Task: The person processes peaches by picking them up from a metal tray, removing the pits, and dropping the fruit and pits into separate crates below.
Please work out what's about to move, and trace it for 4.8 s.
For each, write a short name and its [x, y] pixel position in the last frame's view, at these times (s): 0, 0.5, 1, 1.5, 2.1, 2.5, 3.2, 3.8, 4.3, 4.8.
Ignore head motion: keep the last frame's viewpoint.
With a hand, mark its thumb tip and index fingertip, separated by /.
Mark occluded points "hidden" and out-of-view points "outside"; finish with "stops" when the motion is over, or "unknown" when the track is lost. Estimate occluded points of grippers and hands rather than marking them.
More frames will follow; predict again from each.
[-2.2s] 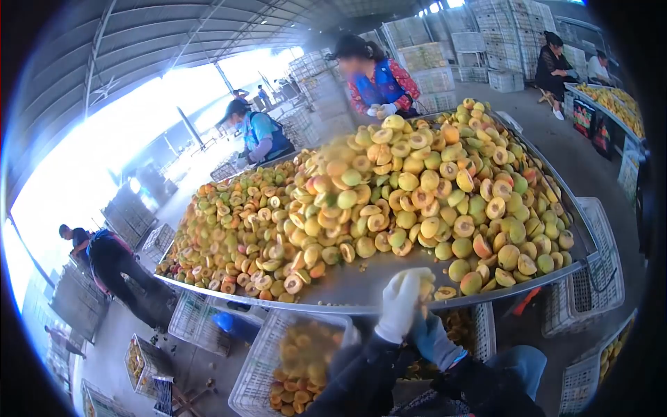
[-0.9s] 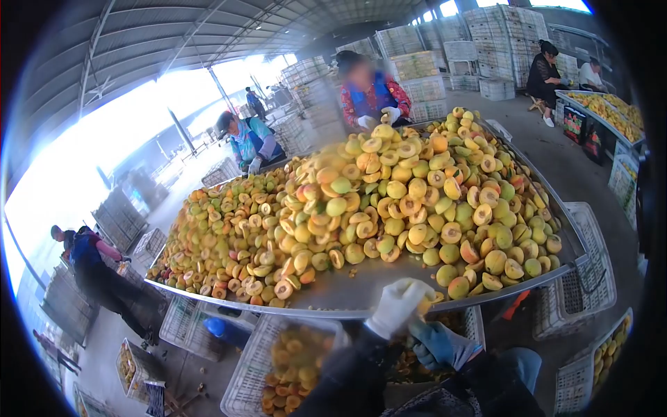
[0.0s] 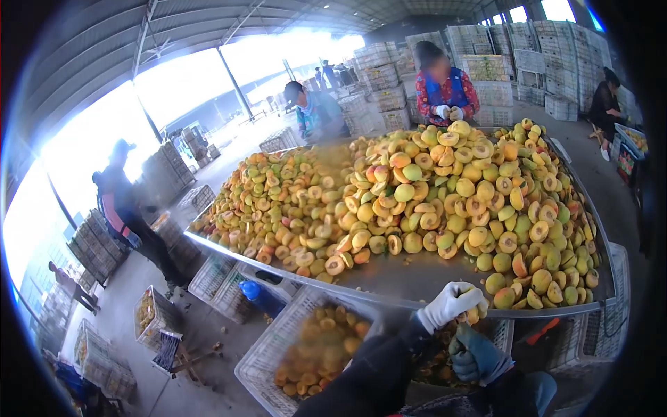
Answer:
small metal pitting tool: [461, 321] [469, 325] [470, 322] [467, 325] [446, 329] [459, 340] [458, 344] [469, 298] [465, 302] [469, 307]
yellow peach half: [470, 312] [475, 312] [477, 311] [475, 307] [431, 294] [316, 294] hidden hidden hidden hidden
yellow peach half: hidden hidden hidden hidden [497, 284] [497, 284] [474, 274] [458, 284] [462, 287] [468, 287]
left hand: [481, 295]/[481, 310] [483, 295]/[485, 310] [482, 291]/[485, 307] [474, 279]/[485, 293] [417, 270]/[434, 274] [337, 286]/[332, 283] [474, 289]/[474, 276] [452, 264]/[466, 264] [454, 273]/[468, 273] [459, 279]/[470, 276]
right hand: [460, 326]/[458, 352] [461, 329]/[460, 353] [462, 326]/[456, 351] [455, 329]/[453, 341] [451, 348]/[462, 346] [453, 347]/[464, 345] [455, 350]/[463, 347] [464, 306]/[473, 304] [456, 312]/[454, 309] [460, 311]/[453, 316]

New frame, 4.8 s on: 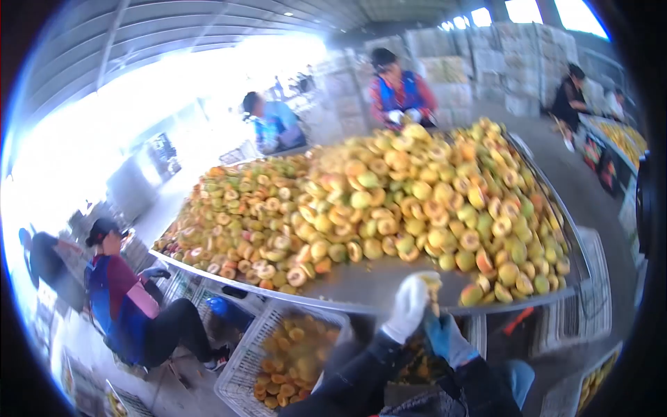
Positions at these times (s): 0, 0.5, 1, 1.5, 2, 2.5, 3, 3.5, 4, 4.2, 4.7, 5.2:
small metal pitting tool: [435, 308] [420, 315] [428, 318] [419, 339] [429, 332] [430, 323] [437, 299] [430, 310] [430, 311] [429, 316] [419, 326] [428, 331]
yellow peach half: [430, 289] [427, 296] [435, 306] [391, 300] hidden hidden hidden hidden hidden hidden hidden hidden
yellow peach half: hidden hidden hidden hidden [385, 252] [397, 261] [433, 285] [433, 288] [433, 292] [435, 297] [409, 294] [294, 296]
left hand: [419, 281]/[431, 277] [424, 279]/[434, 288] [431, 284]/[444, 296] [378, 272]/[396, 276] [394, 260]/[387, 244] [409, 262]/[404, 256] [424, 267]/[436, 267] [427, 276]/[438, 280] [428, 273]/[438, 274] [431, 278]/[442, 282] [400, 268]/[415, 268] [310, 293]/[308, 288]
right hand: [425, 312]/[419, 318] [413, 318]/[417, 342] [423, 323]/[424, 348] [417, 347]/[428, 346] [429, 342]/[436, 335] [429, 332]/[439, 326] [431, 310]/[439, 307] [416, 317]/[413, 320] [422, 315]/[417, 333] [421, 319]/[418, 342] [416, 334]/[417, 333] [426, 339]/[438, 340]

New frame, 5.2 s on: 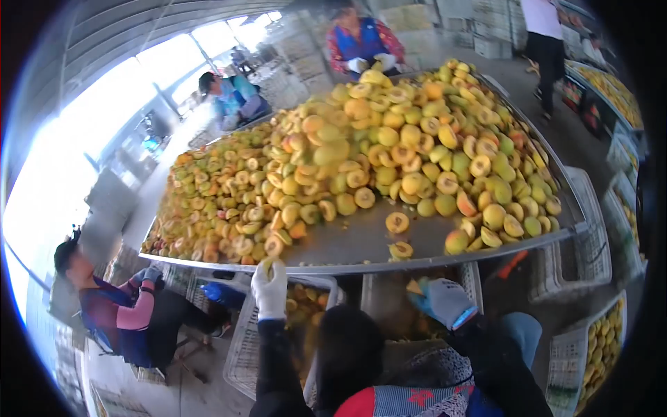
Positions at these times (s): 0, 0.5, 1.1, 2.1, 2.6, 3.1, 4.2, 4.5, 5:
small metal pitting tool: [414, 287] [418, 284] [412, 290] hidden hidden [407, 308] hidden hidden hidden
yellow peach half: hidden hidden [408, 172] [262, 297] [239, 316] [276, 244] [406, 236] [408, 240] [409, 234]
left hand: [283, 261]/[281, 257] [423, 151]/[406, 130] [409, 185]/[403, 171] [247, 290]/[255, 281] [214, 306]/[238, 306] [248, 233]/[257, 211] [386, 212]/[409, 216] [392, 216]/[410, 225] [400, 226]/[412, 233]
right hand: [412, 296]/[426, 294] [417, 291]/[429, 290] [412, 296]/[420, 291] [413, 308]/[403, 302] [409, 307]/[410, 303] [404, 318]/[416, 314] [412, 264]/[423, 259] [397, 273]/[404, 268] [411, 277]/[404, 273]

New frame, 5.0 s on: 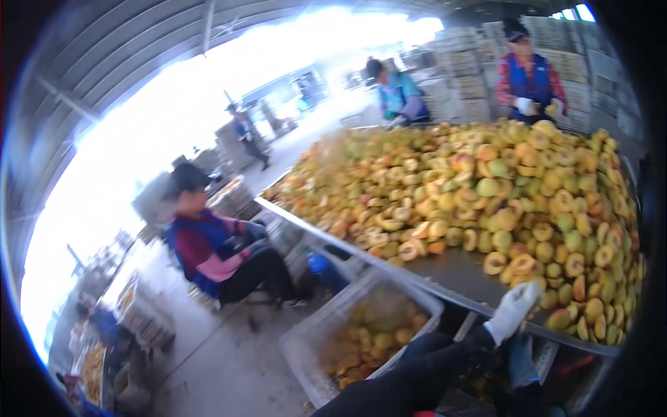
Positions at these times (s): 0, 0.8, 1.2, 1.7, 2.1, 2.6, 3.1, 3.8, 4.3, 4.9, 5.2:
small metal pitting tool: hidden [507, 334] [516, 339] [514, 336] [540, 309] [530, 307] [526, 315] [532, 305] hidden hidden hidden
yellow peach half: [535, 295] [516, 307] [409, 270] hidden hidden hidden hidden hidden hidden hidden hidden
yellow peach half: hidden [505, 265] [505, 265] [496, 254] [518, 265] [536, 291] [534, 298] [538, 292] [533, 299] [536, 309] [535, 317]
left hand: [533, 284]/[537, 295] [514, 272]/[519, 290] [424, 266]/[421, 265] [504, 266]/[496, 256] [525, 261]/[522, 254] [528, 274]/[539, 270] [526, 269]/[537, 280] [532, 271]/[542, 281] [533, 275]/[538, 293] [542, 284]/[542, 306] [545, 293]/[540, 317]
right hand: [512, 335]/[508, 329] [500, 343]/[507, 339] [510, 348]/[519, 351] [508, 347]/[518, 342] [530, 318]/[534, 317] [524, 319]/[531, 316] [518, 323]/[521, 316] [521, 320]/[523, 316] [504, 329]/[504, 326] [514, 325]/[503, 341] [518, 326]/[504, 349]

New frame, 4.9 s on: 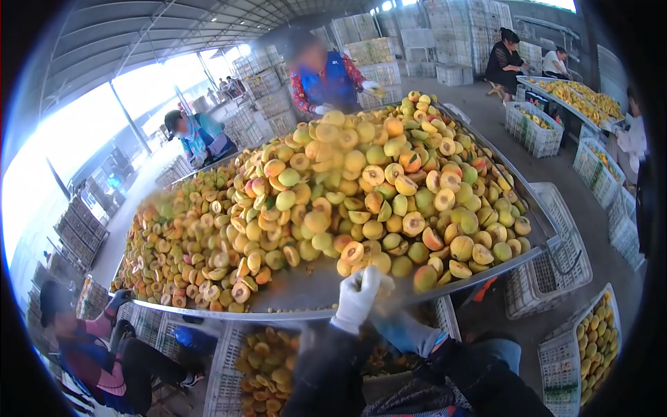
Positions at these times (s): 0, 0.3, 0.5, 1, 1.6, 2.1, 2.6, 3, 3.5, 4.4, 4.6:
small metal pitting tool: hidden hidden hidden [389, 318] [392, 324] [387, 293] [404, 268] [378, 287] [373, 302] [377, 304] [369, 323]
yellow peach half: hidden hidden hidden hidden [354, 252] [350, 276] [372, 279] [363, 278] [368, 288] [372, 294] [349, 292]
left hand: [372, 267]/[387, 284] [381, 273]/[392, 294] [367, 268]/[384, 288] [258, 311]/[257, 314] [368, 247]/[360, 243] [357, 269]/[343, 259] [359, 265]/[369, 263] [364, 278]/[356, 268] [351, 269]/[366, 265] [363, 267]/[379, 279] [328, 268]/[345, 276]
right hand: [368, 315]/[371, 330] [372, 315]/[376, 338] [374, 317]/[376, 342] [390, 328]/[402, 324] [390, 328]/[400, 323] [383, 306]/[390, 299] [389, 281]/[392, 279] [378, 303]/[383, 291] [367, 310]/[369, 308] [372, 315]/[377, 332] [375, 334]/[378, 326]

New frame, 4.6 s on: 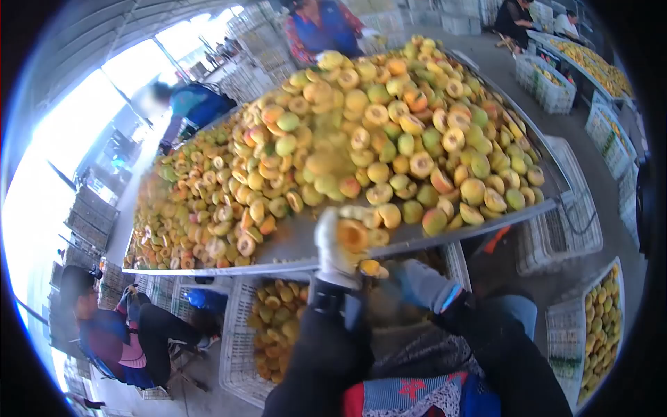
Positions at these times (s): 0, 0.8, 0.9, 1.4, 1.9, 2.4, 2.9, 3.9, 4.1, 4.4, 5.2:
small metal pitting tool: [375, 270] [388, 255] [385, 246] [383, 238] [383, 252] [384, 256] [387, 250] [391, 238] [388, 239] [382, 238] [384, 252]
yellow peach half: [343, 224] [342, 213] [339, 214] [373, 224] [376, 232] [385, 238] [288, 276] hidden hidden hidden hidden
left hand: [328, 210]/[348, 218] [350, 217]/[344, 206] [335, 204]/[342, 200] [351, 208]/[378, 204] [364, 212]/[383, 224] [375, 215]/[389, 228] [271, 253]/[283, 255] [344, 200]/[370, 201] [337, 205]/[374, 202] [335, 208]/[373, 208] [351, 207]/[382, 224]
right hand: [382, 283]/[385, 273] [386, 267]/[398, 256] [385, 259]/[396, 249] [381, 254]/[392, 246] [369, 260]/[371, 273] [373, 264]/[381, 290] [391, 289]/[402, 281] [386, 252]/[393, 245] [384, 256]/[394, 245] [380, 257]/[393, 247] [376, 257]/[378, 274]

